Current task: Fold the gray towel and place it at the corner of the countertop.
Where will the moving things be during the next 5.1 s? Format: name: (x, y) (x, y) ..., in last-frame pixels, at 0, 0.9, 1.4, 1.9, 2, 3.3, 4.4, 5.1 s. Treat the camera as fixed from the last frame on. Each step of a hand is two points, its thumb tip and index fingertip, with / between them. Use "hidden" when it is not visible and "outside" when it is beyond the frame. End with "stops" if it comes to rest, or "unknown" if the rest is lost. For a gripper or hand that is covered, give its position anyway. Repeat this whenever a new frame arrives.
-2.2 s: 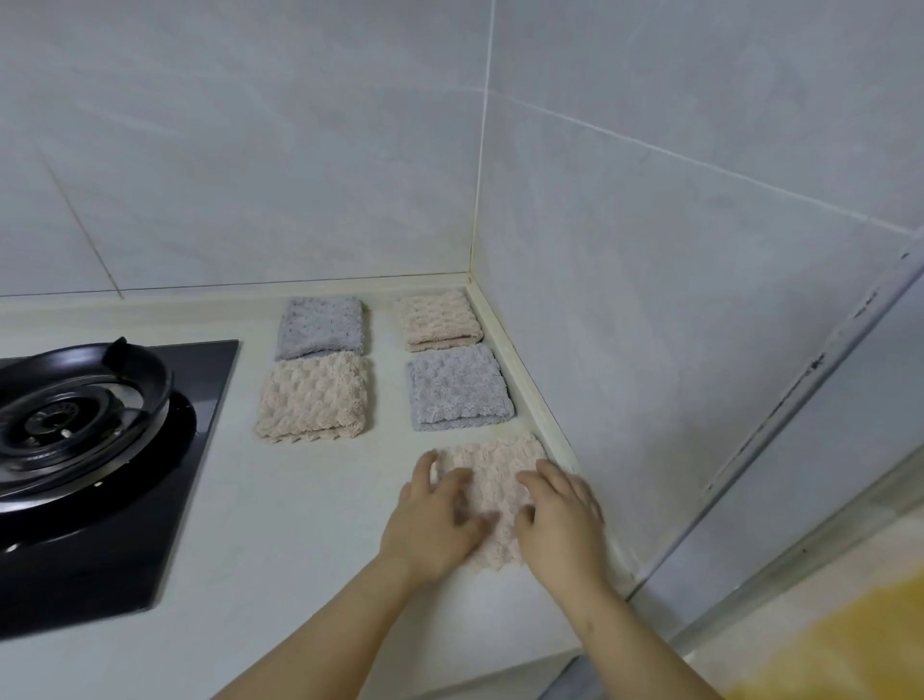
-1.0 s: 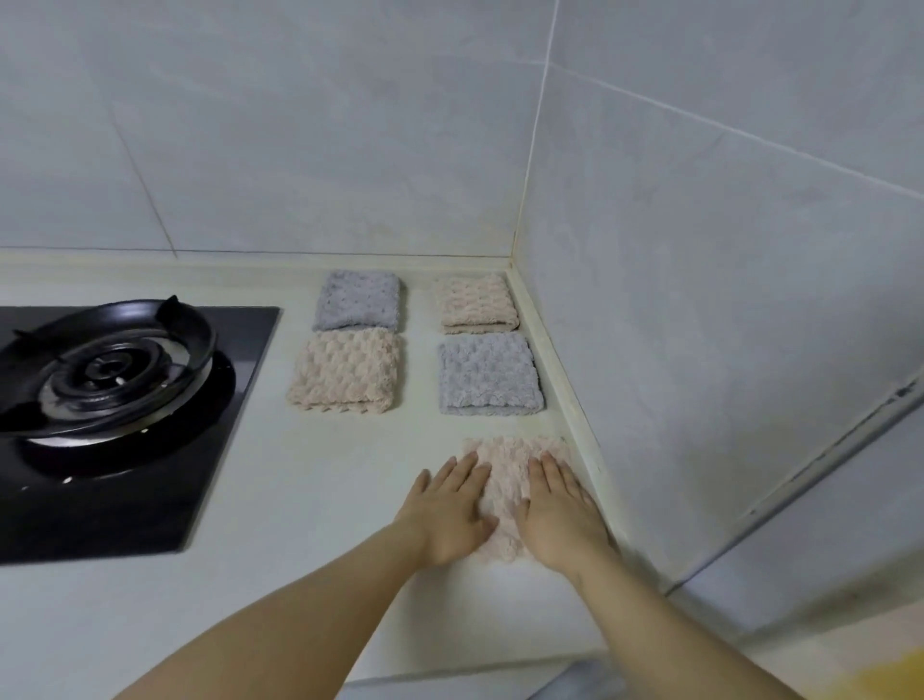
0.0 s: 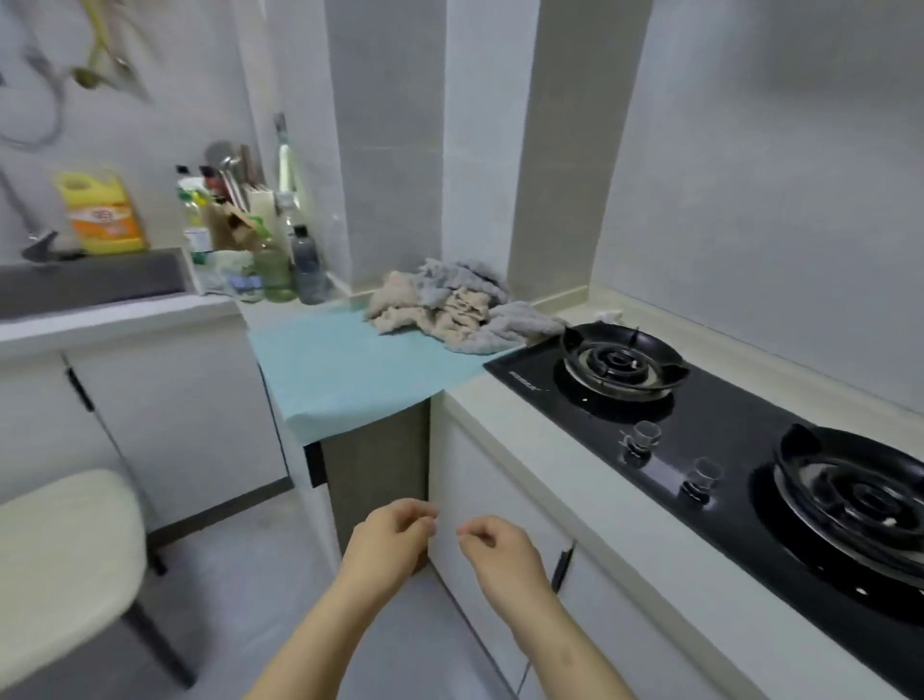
gray towel: (468, 277) (468, 277) (467, 280) (437, 259) (420, 263) (342, 351) (342, 344) (350, 333)
left hand: (429, 516)/(446, 510) (348, 320)/(358, 318) (390, 285)/(393, 282) (388, 273)/(395, 261) (376, 275)/(387, 255) (314, 311)/(319, 311) (311, 332)/(337, 327) (305, 283)/(303, 298)
right hand: (463, 527)/(449, 525) (408, 305)/(402, 296) (427, 281)/(447, 271) (419, 249)/(413, 240) (398, 248)/(399, 236) (312, 330)/(334, 307) (317, 322)/(309, 317) (335, 342)/(340, 334)

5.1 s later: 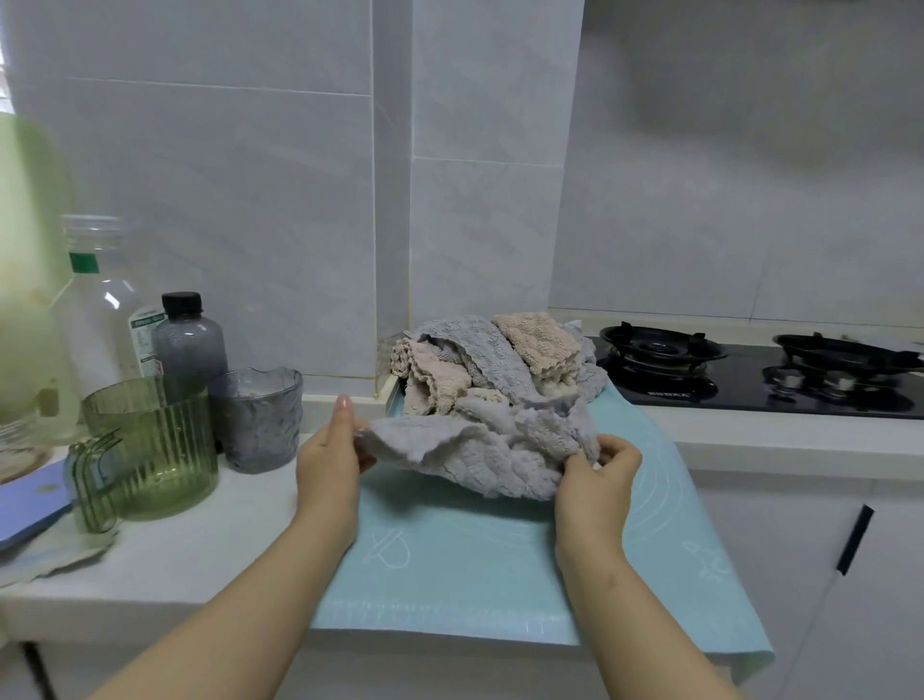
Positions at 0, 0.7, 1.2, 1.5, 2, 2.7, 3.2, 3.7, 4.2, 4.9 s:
gray towel: (484, 450) (480, 492) (479, 511) (481, 501) (497, 482) (502, 466) (511, 471) (514, 550) (533, 561) (498, 517)
left hand: (348, 397)/(374, 429) (378, 447)/(387, 412) (381, 445)/(395, 412) (382, 423)/(408, 391) (413, 423)/(419, 374) (440, 559)/(440, 538) (401, 509)/(412, 510) (357, 593)/(334, 600) (373, 491)/(376, 486) (388, 443)/(393, 454)
right hand: (579, 454)/(592, 432) (621, 471)/(627, 480) (555, 445)/(569, 421) (574, 414)/(561, 409) (610, 425)/(602, 394) (600, 528)/(558, 523) (640, 546)/(628, 541) (691, 644)/(711, 649) (699, 542)/(699, 542) (612, 464)/(612, 467)

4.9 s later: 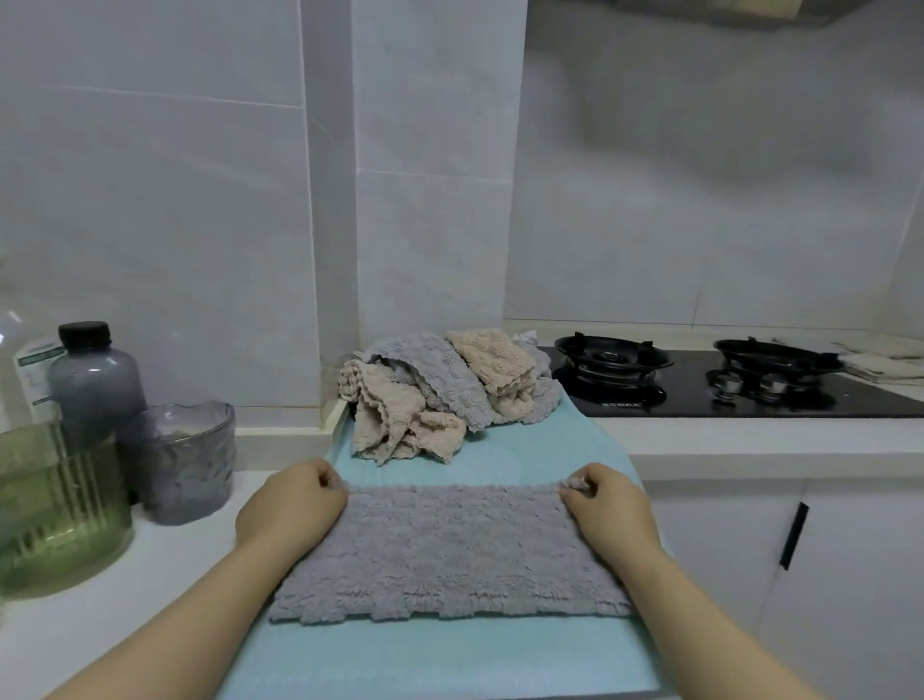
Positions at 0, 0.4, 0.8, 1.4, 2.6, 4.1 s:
gray towel: (455, 551) (456, 552) (453, 550) (496, 524) (374, 525) (407, 521)
left hand: (334, 479)/(340, 490) (336, 486)/(342, 487) (335, 490)/(337, 484) (411, 476)/(423, 422) (305, 507)/(321, 464) (382, 509)/(381, 487)
right hand: (569, 486)/(569, 490) (566, 483)/(562, 466) (558, 494)/(543, 487) (576, 487)/(592, 445) (350, 469)/(359, 478) (433, 506)/(433, 487)

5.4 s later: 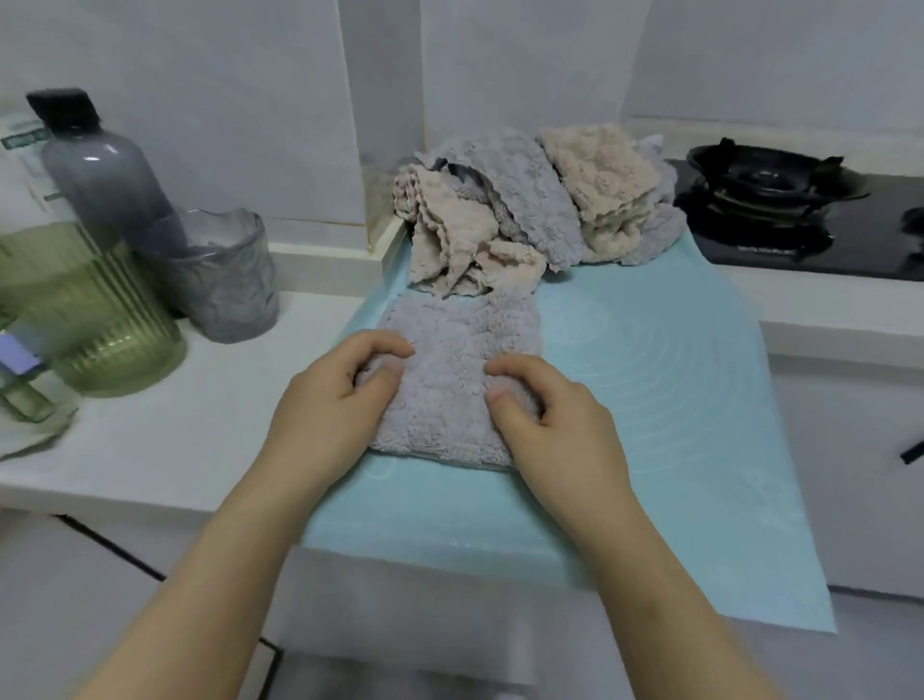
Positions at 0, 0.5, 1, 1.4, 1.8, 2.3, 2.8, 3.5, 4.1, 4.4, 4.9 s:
gray towel: (452, 378) (464, 356) outside outside outside outside outside outside outside stops
left hand: (404, 355)/(418, 354) (435, 364)/(435, 335) outside outside outside outside outside outside outside outside outside
right hand: (493, 384)/(474, 361) (491, 388)/(483, 362) outside outside outside outside outside outside outside outside outside

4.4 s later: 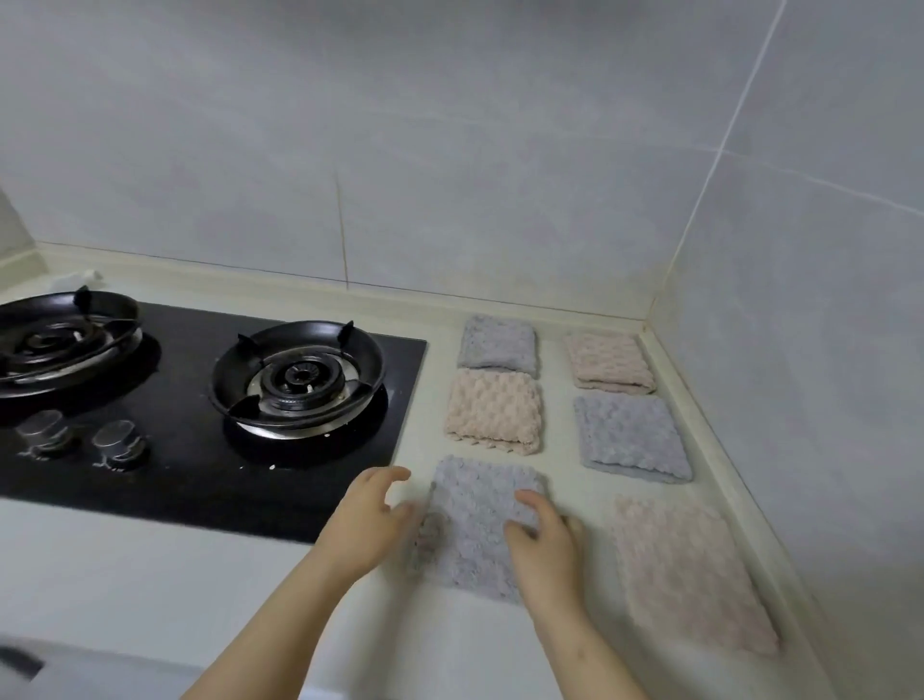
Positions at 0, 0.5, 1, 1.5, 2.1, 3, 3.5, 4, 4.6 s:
left hand: (411, 498)/(411, 469) outside unknown
right hand: (507, 519)/(504, 490) outside outside outside outside outside outside outside outside

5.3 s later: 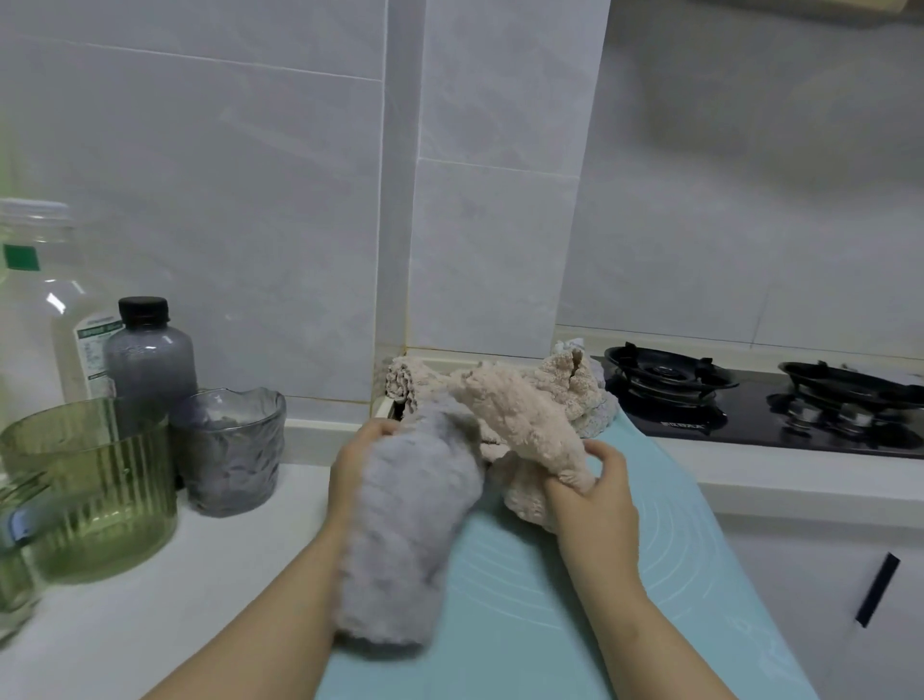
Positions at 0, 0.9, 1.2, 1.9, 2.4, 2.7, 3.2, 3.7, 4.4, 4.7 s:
gray towel: (409, 520) (479, 533) (485, 536) (479, 532) (502, 547) (508, 501) (499, 510) (503, 514) (484, 516) (490, 511)
crumpled pink towel: (528, 433) (462, 358) stops
left hand: (361, 477)/(377, 470) (443, 447)/(434, 414) (467, 467)/(438, 412) (471, 458)/(456, 452) (497, 484)/(478, 424) (444, 467)/(432, 415) (405, 480)/(400, 484) (424, 491)/(457, 498) (374, 467)/(365, 443) (361, 530)/(371, 462)
right hand: (547, 472)/(568, 434) (476, 478)/(476, 437) (503, 455)/(495, 465) (534, 493)/(524, 456) (573, 468)/(569, 463) (603, 444)/(603, 405) (534, 544)/(526, 512) (539, 543)/(532, 518) (512, 568)/(511, 530) (546, 613)/(531, 609)

